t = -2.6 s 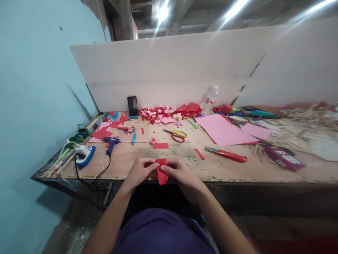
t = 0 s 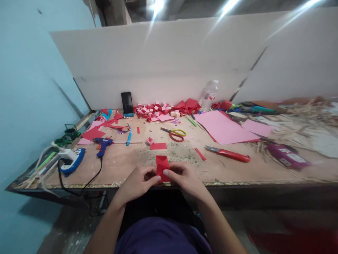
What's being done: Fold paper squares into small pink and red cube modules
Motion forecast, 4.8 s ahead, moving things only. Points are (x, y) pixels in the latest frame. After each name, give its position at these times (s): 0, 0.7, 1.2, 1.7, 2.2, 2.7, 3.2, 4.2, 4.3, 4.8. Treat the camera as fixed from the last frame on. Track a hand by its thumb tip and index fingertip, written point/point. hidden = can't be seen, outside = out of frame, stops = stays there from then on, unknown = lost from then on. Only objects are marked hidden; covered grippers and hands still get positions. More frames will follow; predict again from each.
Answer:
red paper square: (163, 169) (165, 176) (162, 182) (163, 184) (163, 186) (162, 184) (161, 189) (152, 167) (156, 168) (164, 168)
left hand: (162, 176)/(163, 181) (163, 174)/(163, 180) (161, 172)/(160, 179) (161, 173)/(160, 181) (161, 176)/(163, 182) (160, 172)/(160, 181) (163, 177)/(162, 179) (146, 163)/(147, 162) (153, 169)/(154, 168) (161, 180)/(161, 174)
right hand: (163, 170)/(162, 173) (164, 169)/(163, 173) (161, 176)/(161, 181) (161, 173)/(166, 184) (162, 172)/(171, 184) (160, 175)/(165, 186) (158, 179)/(169, 190) (161, 173)/(160, 184) (164, 169)/(161, 181) (168, 163)/(168, 171)

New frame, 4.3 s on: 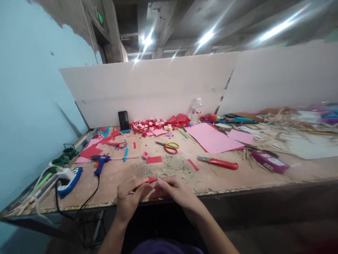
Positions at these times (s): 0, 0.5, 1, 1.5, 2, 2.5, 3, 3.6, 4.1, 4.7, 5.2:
red paper square: (151, 181) (158, 180) (154, 186) (154, 188) (150, 183) (155, 182) (156, 179) (154, 186) (152, 178) (157, 185) (157, 187)
left hand: (147, 182)/(149, 181) (156, 192)/(155, 187) (155, 182)/(158, 189) (158, 190)/(159, 189) (155, 189)/(152, 191) (149, 178)/(147, 181) (150, 179)/(153, 178) (148, 177)/(147, 177) (147, 174)/(145, 173) (154, 185)/(152, 174) (152, 181)/(153, 187)
right hand: (157, 181)/(156, 194) (161, 175)/(162, 184) (157, 180)/(160, 190) (156, 186)/(153, 185) (151, 202)/(149, 183) (161, 179)/(155, 176) (158, 179)/(153, 176) (163, 180)/(155, 177) (164, 179)/(153, 176) (155, 185)/(155, 189) (154, 186)/(154, 191)

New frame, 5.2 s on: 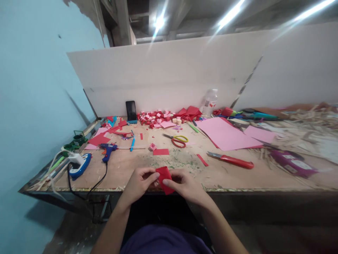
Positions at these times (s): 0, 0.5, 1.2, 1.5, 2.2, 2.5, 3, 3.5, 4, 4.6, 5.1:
red paper square: (165, 180) (165, 180) (166, 182) (167, 185) (168, 195) (169, 197) (166, 188) (165, 181) (164, 179) (159, 173) (162, 169)
left hand: (160, 173)/(161, 179) (161, 175)/(161, 182) (162, 176)/(162, 183) (162, 177)/(163, 185) (165, 184)/(163, 194) (165, 186)/(164, 195) (163, 179)/(162, 187) (161, 174)/(159, 182) (159, 171)/(158, 181) (155, 167)/(154, 177) (157, 168)/(157, 174)
right hand: (162, 179)/(161, 183) (162, 179)/(162, 186) (163, 176)/(163, 182) (163, 177)/(163, 185) (164, 181)/(173, 192) (165, 180)/(176, 192) (164, 183)/(160, 191) (164, 178)/(165, 188) (164, 176)/(169, 188) (163, 177)/(165, 188) (166, 173)/(165, 185)

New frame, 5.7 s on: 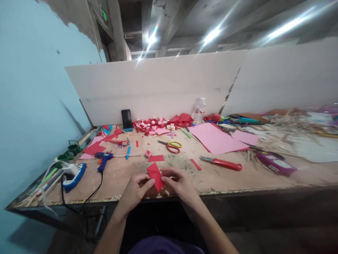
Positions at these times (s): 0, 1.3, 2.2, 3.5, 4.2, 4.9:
left hand: (156, 179)/(156, 186) (151, 176)/(151, 167) (153, 177)/(153, 182) (149, 172)/(149, 166) (148, 171)/(146, 165) (154, 180)/(154, 168)
right hand: (161, 177)/(159, 172) (164, 178)/(162, 158) (162, 175)/(157, 171) (163, 175)/(159, 167) (162, 179)/(158, 169) (162, 177)/(159, 178)

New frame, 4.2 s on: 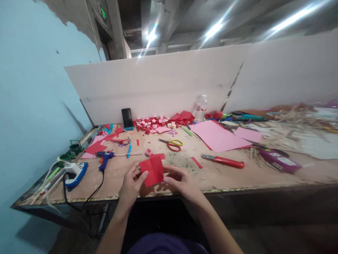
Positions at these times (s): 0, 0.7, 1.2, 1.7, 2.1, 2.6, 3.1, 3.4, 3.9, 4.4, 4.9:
red paper square: (152, 171) (157, 176) (158, 179) (155, 180) stops
left hand: (149, 170)/(147, 164) (155, 178)/(155, 167) (160, 181)/(162, 179) (158, 179)/(159, 181) (158, 181)/(159, 179) (157, 181)/(159, 181) (158, 180)/(158, 183) (157, 180)/(158, 182) (158, 181)/(157, 185) (157, 179)/(158, 183) (157, 179)/(158, 182)
right hand: (162, 178)/(159, 167) (162, 175)/(160, 177) (160, 177)/(161, 180) (157, 184)/(158, 184) (160, 180)/(158, 184) (160, 179)/(160, 184) (159, 179)/(159, 185) (160, 179)/(160, 183) (162, 176)/(164, 188) (161, 175)/(165, 189) (160, 178)/(163, 192)

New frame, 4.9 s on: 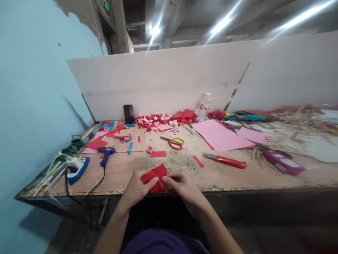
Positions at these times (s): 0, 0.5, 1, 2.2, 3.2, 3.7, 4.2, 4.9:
red paper square: (156, 177) (155, 177) (154, 175) (155, 175) (158, 177) (159, 175) (158, 172) (159, 170)
right hand: (162, 175)/(165, 189) (161, 178)/(169, 194) (161, 179)/(167, 192) (160, 181)/(167, 193) (162, 173)/(167, 187) (165, 171)/(166, 182) (164, 170)/(166, 179) (162, 175)/(161, 179)

